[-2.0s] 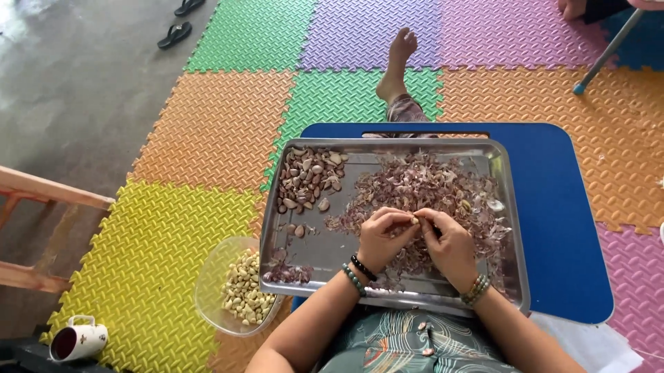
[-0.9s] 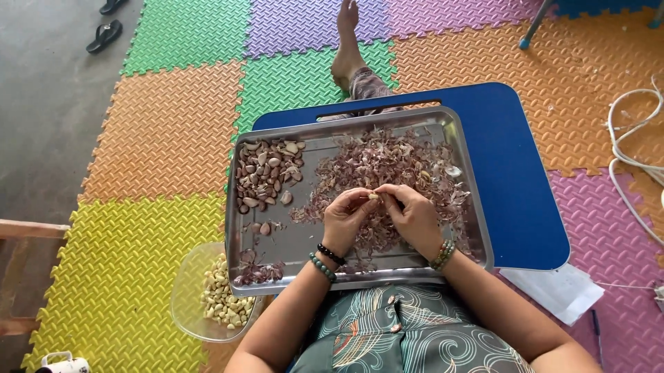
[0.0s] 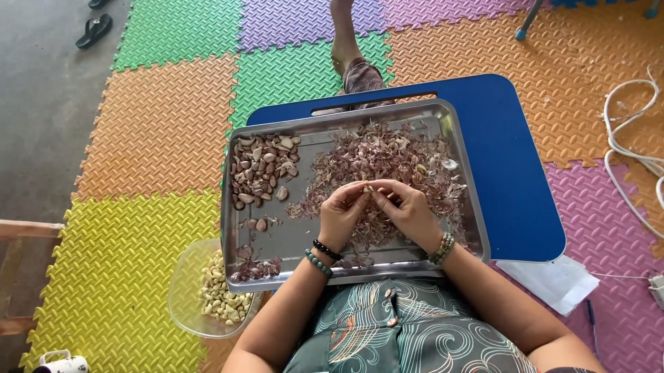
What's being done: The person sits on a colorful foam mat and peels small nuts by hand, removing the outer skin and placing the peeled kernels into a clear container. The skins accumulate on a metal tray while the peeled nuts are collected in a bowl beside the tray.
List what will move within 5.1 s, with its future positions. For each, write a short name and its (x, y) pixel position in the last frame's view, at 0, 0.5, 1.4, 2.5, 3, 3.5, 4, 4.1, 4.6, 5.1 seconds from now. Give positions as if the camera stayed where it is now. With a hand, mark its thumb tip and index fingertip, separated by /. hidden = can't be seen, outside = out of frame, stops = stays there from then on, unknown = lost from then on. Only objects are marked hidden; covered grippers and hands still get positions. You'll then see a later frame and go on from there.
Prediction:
right hand: (374, 194)/(369, 184) (373, 194)/(368, 187) (375, 196)/(368, 189) (378, 192)/(371, 179) (387, 185)/(379, 181) (376, 195)/(370, 185) (382, 190)/(374, 184) (384, 187)/(374, 183) (376, 194)/(369, 184) (376, 193)/(369, 187)

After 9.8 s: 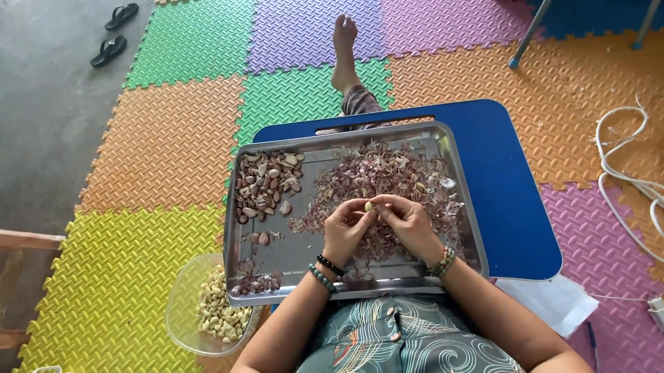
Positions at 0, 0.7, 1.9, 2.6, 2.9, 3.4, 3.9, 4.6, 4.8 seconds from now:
pale yellow garlic clove: (368, 206) (371, 208) (370, 211) (370, 211) (356, 204) (354, 202) (354, 201) (364, 205) (365, 205)
left hand: (373, 214)/(368, 201) (375, 215)/(369, 207) (374, 215)/(370, 205) (367, 214)/(371, 205) (351, 205)/(357, 197) (344, 201)/(354, 199) (343, 200)/(356, 199) (354, 204)/(360, 199) (355, 205)/(360, 201)
right hand: (379, 207)/(372, 200) (381, 209)/(374, 202) (378, 208)/(372, 203) (384, 208)/(377, 205) (388, 208)/(380, 203) (403, 188)/(395, 182) (379, 207)/(376, 199) (374, 214)/(371, 202) (377, 209)/(371, 202)

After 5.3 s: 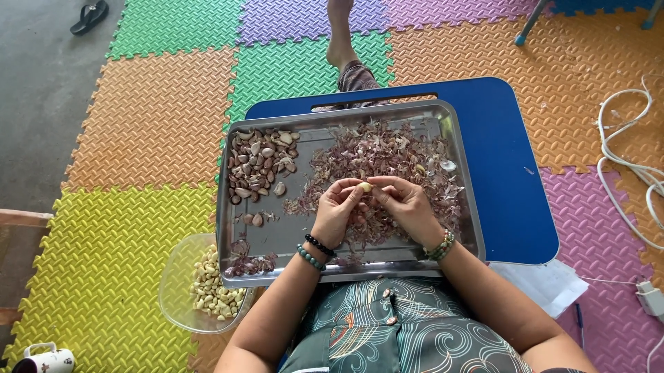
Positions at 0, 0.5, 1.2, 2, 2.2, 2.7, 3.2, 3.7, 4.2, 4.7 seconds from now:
pale yellow garlic clove: (365, 186) (367, 187) (243, 170) hidden hidden hidden hidden hidden hidden hidden
purple-skinned garlic clove: (257, 220) (257, 220) (257, 220) (258, 213) (263, 208) (352, 180) (366, 184) stops
left hand: (357, 186)/(359, 183) (358, 187)/(360, 184) (232, 180)/(231, 165) (264, 214)/(265, 205) (266, 216)/(265, 201) (352, 181)/(349, 172) (363, 189)/(360, 181) (367, 192)/(360, 188) stops
right hand: (374, 190)/(370, 180) (380, 185)/(374, 178) (380, 186)/(376, 179) (380, 189)/(376, 183) (380, 189)/(375, 182) (388, 183)/(378, 174) (378, 190)/(371, 180) stops

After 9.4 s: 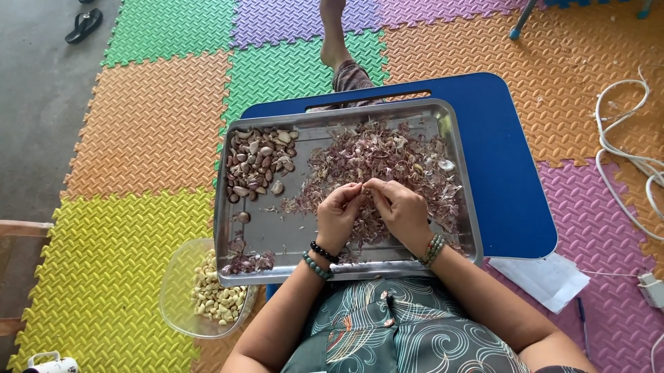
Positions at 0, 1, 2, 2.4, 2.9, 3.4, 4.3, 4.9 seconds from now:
right hand: (375, 190)/(366, 185) (371, 195)/(365, 188) (374, 193)/(367, 188) (379, 188)/(368, 179) (370, 196)/(364, 188) (373, 193)/(366, 188) (373, 193)/(368, 186) (391, 177)/(383, 171)

